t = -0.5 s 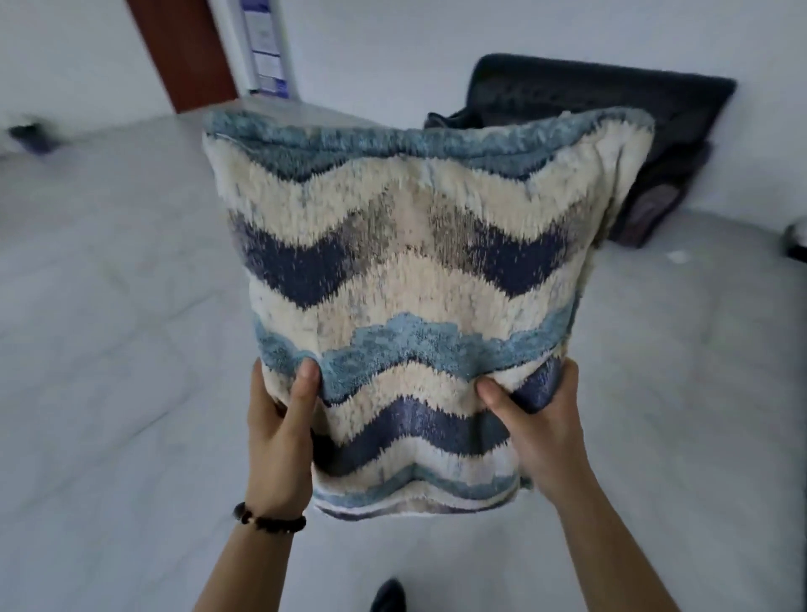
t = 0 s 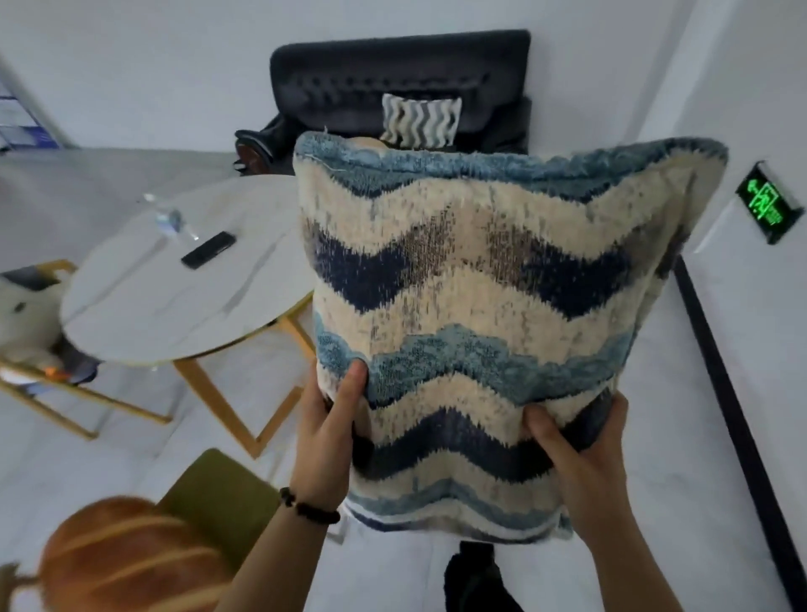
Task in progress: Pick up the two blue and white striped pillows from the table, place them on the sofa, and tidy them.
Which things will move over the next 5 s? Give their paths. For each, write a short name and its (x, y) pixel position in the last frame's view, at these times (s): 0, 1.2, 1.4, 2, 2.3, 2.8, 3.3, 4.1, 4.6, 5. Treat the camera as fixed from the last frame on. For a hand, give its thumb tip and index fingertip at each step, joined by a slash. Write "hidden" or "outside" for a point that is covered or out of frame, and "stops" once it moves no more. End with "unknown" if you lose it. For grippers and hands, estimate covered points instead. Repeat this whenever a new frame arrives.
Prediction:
blue and white zigzag striped pillow: (477, 334) (474, 43) (458, 21) (400, 4) (371, 14) (319, 23) (314, 64) (320, 101) (329, 100) (331, 104)
left hand: (362, 359)/(357, 334) (443, 41)/(435, 44) (434, 20)/(424, 29) (381, 5)/(373, 13) (354, 15)/(348, 20) (304, 30)/(302, 46) (299, 68)/(285, 67) (315, 105)/(312, 103) (320, 96)/(307, 90) (317, 104)/(311, 112)
right hand: (533, 414)/(579, 371) (494, 59)/(506, 56) (478, 27)/(488, 29) (421, 19)/(424, 8) (389, 24)/(393, 15) (337, 31)/(341, 25) (315, 75)/(316, 71) (330, 105)/(343, 103) (338, 101)/(353, 89) (341, 99)/(355, 98)

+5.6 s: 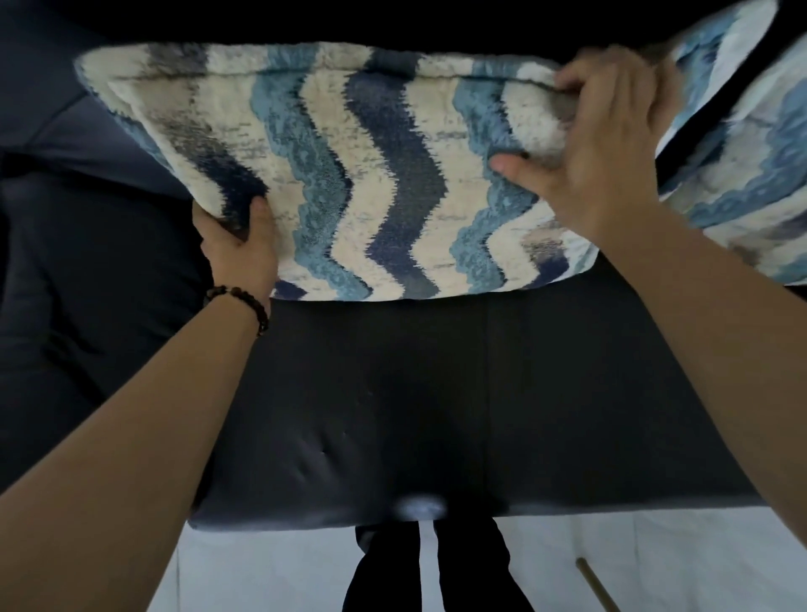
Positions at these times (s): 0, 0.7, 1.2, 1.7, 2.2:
blue and white zigzag striped pillow: (403, 174) (413, 166) (421, 163) (417, 174) (421, 164)
left hand: (251, 192)/(189, 197) (343, 159)/(312, 78) (331, 155)/(270, 88) (307, 226)/(354, 168) (375, 262)/(277, 206)
right hand: (500, 147)/(576, 80) (389, 201)/(401, 93) (606, 160)/(679, 102) (493, 231)/(456, 166) (488, 258)/(587, 207)

